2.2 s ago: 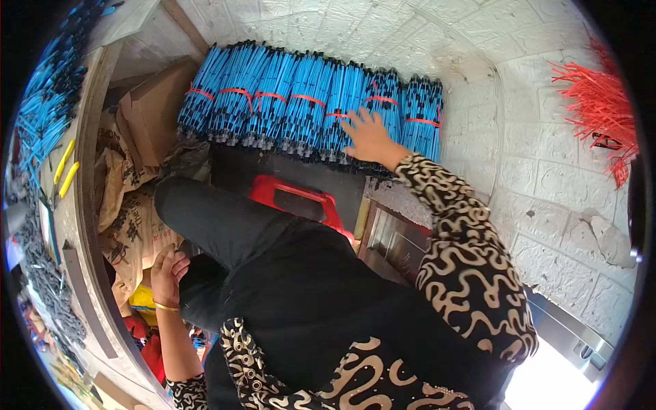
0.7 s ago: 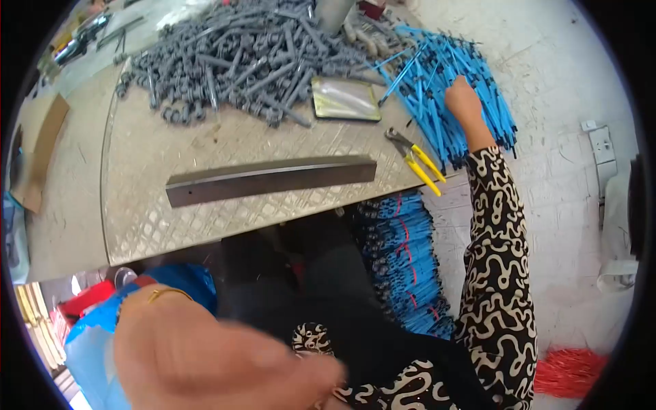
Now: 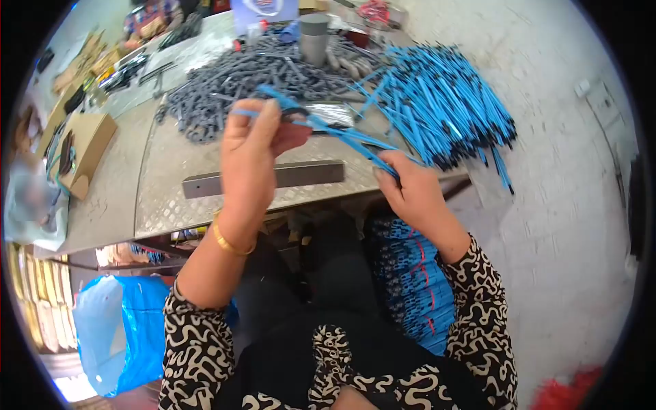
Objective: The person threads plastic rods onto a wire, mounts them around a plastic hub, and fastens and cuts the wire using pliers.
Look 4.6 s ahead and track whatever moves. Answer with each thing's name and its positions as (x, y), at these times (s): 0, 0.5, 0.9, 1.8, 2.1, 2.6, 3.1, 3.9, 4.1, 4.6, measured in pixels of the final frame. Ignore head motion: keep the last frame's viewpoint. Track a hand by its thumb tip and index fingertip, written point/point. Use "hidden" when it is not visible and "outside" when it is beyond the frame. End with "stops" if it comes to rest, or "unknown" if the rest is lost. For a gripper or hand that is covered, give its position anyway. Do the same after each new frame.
bunch of blue plastic rods with black tips: (318, 123) (281, 212) (234, 239) (249, 213) (216, 236) (196, 197) (241, 199) (226, 208) (226, 218) (219, 265)
left hand: (269, 107)/(272, 108) (232, 219)/(273, 215) (222, 238)/(245, 207) (236, 207)/(252, 201) (222, 245)/(241, 233) (190, 177)/(202, 152) (226, 159)/(233, 151) (190, 197)/(182, 197) (175, 222)/(178, 215) (215, 269)/(244, 268)
right hand: (381, 172)/(382, 160) (418, 141)/(425, 142) (429, 127)/(436, 126) (376, 123)/(377, 136) (366, 96)/(375, 105) (378, 114)/(370, 124) (341, 231)/(329, 222) (322, 233)/(318, 202) (319, 241)/(311, 222) (410, 131)/(413, 128)

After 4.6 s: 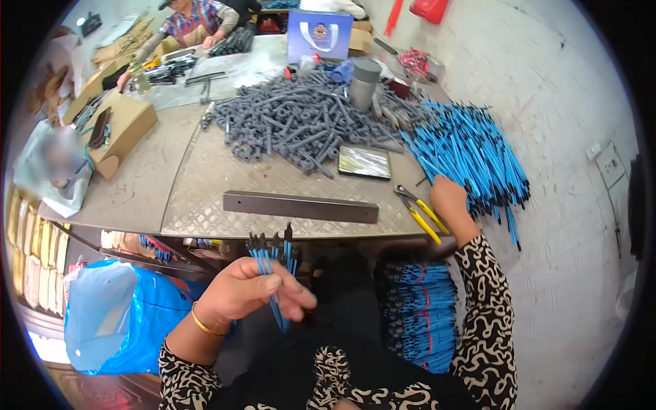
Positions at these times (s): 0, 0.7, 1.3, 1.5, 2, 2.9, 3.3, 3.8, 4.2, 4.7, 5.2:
bunch of blue plastic rods with black tips: (275, 279) (297, 215) (293, 266) (283, 257) (288, 250) (287, 250) (262, 245) (267, 243) (279, 252) (251, 270) (247, 254)
left hand: (271, 282)/(297, 284) (308, 193)/(295, 177) (291, 258)/(308, 257) (295, 262)/(302, 251) (294, 252)/(307, 240) (294, 246)/(301, 224) (261, 225)/(267, 208) (262, 225)/(248, 209) (259, 234)/(250, 217) (247, 295)/(262, 291) (254, 260)/(264, 253)
right hand: (438, 185)/(441, 184) (378, 251)/(384, 240) (449, 179)/(454, 177) (459, 166)/(465, 169) (469, 169)/(472, 176) (463, 143)/(460, 152) (421, 175)/(428, 190) (359, 269)/(355, 263) (357, 271)/(353, 254) (377, 149)/(382, 153) (393, 151)/(392, 146)

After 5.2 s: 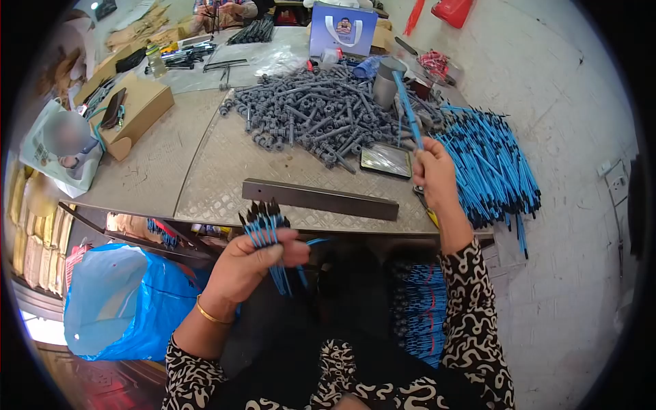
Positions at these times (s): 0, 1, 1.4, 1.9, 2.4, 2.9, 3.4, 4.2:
bunch of blue plastic rods with black tips: (273, 244) (296, 243) (271, 277) (258, 286) (252, 279) (252, 271) (276, 236) (280, 236)
left hand: (279, 251)/(290, 244) (266, 239)/(273, 225) (263, 300)/(271, 295) (247, 319)/(253, 300) (252, 301)/(254, 290) (245, 274)/(260, 264) (270, 219)/(270, 206) (280, 223)/(282, 212)
right hand: (418, 151)/(418, 146) (406, 216)/(408, 194) (469, 174)/(472, 174) (469, 171)/(478, 172) (477, 149)/(483, 151) (456, 128)/(456, 134) (346, 268)/(352, 263) (342, 275)/(340, 250)

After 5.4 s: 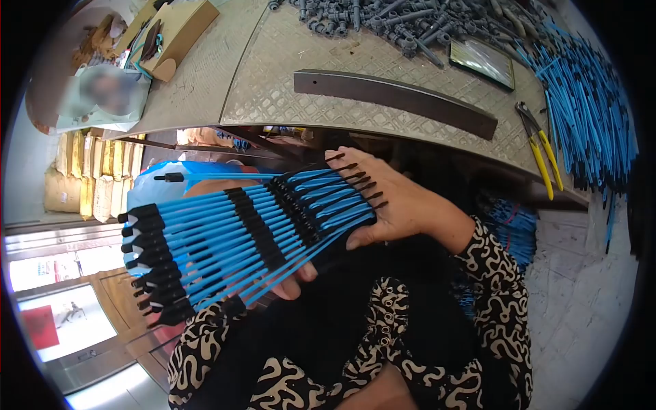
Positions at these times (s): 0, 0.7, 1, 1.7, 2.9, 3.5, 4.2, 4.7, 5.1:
bunch of blue plastic rods with black tips: (251, 234) (366, 129) (364, 119) (364, 117) (377, 124) (382, 123) (384, 128) stops
thin metal wire: hidden hidden hidden (488, 56) (411, 82) (418, 97) (409, 114) (400, 119) (399, 121)
left hand: (240, 267)/(285, 253) (358, 184)/(397, 149) (364, 165)/(395, 137) (380, 135)/(396, 116) (391, 132)/(403, 116) (397, 139)/(409, 125) (399, 146)/(413, 131) (398, 151)/(413, 137) (395, 141)/(415, 139)
right hand: (352, 247)/(331, 171) (461, 98)/(461, 89) (466, 85)/(467, 80) (492, 49)/(494, 49) (437, 98)/(427, 77) (438, 102)/(431, 85) (428, 108)/(424, 94) (418, 116)/(410, 100) (415, 120)/(407, 104)

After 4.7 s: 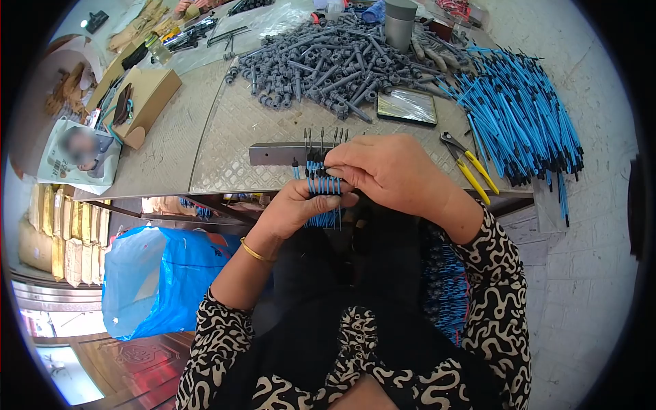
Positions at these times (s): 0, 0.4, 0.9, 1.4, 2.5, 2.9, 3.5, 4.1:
bunch of blue plastic rods with black tips: (323, 188) (323, 187) (328, 189) (332, 200) (323, 182) stops
thin metal wire: (330, 176) (330, 178) (331, 181) (309, 176) (319, 158) (308, 155) (318, 155) (319, 155)
right hand: (343, 172)/(336, 161) (342, 175)/(335, 165) (345, 180)/(347, 172) (326, 186)/(329, 176) (411, 92)/(414, 91) unknown

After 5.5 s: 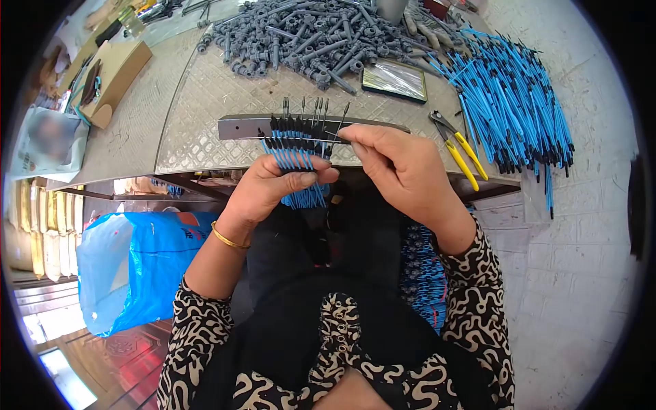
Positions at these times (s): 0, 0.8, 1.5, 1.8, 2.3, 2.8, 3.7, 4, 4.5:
thin metal wire: (302, 139) (301, 153) (306, 167) (298, 166) (299, 174) (308, 180) (306, 188) stops
thin metal wire: (336, 134) (335, 140) (330, 145) (318, 143) (317, 148) (319, 154) (304, 158) (302, 158) (296, 156)
left hand: (311, 178)/(324, 163) (316, 186)/(329, 172) (319, 192)/(333, 181) (317, 192)/(330, 180) (315, 195)/(328, 184) (318, 198)/(330, 187) (315, 201)/(327, 195) stops
right hand: (362, 152)/(351, 134) (364, 153)/(350, 138) (344, 155)/(329, 136) (333, 155)/(317, 138) (336, 149)/(315, 139) (334, 166)/(320, 139) (328, 170)/(314, 150) (327, 170)/(312, 150) (318, 163)/(307, 147)

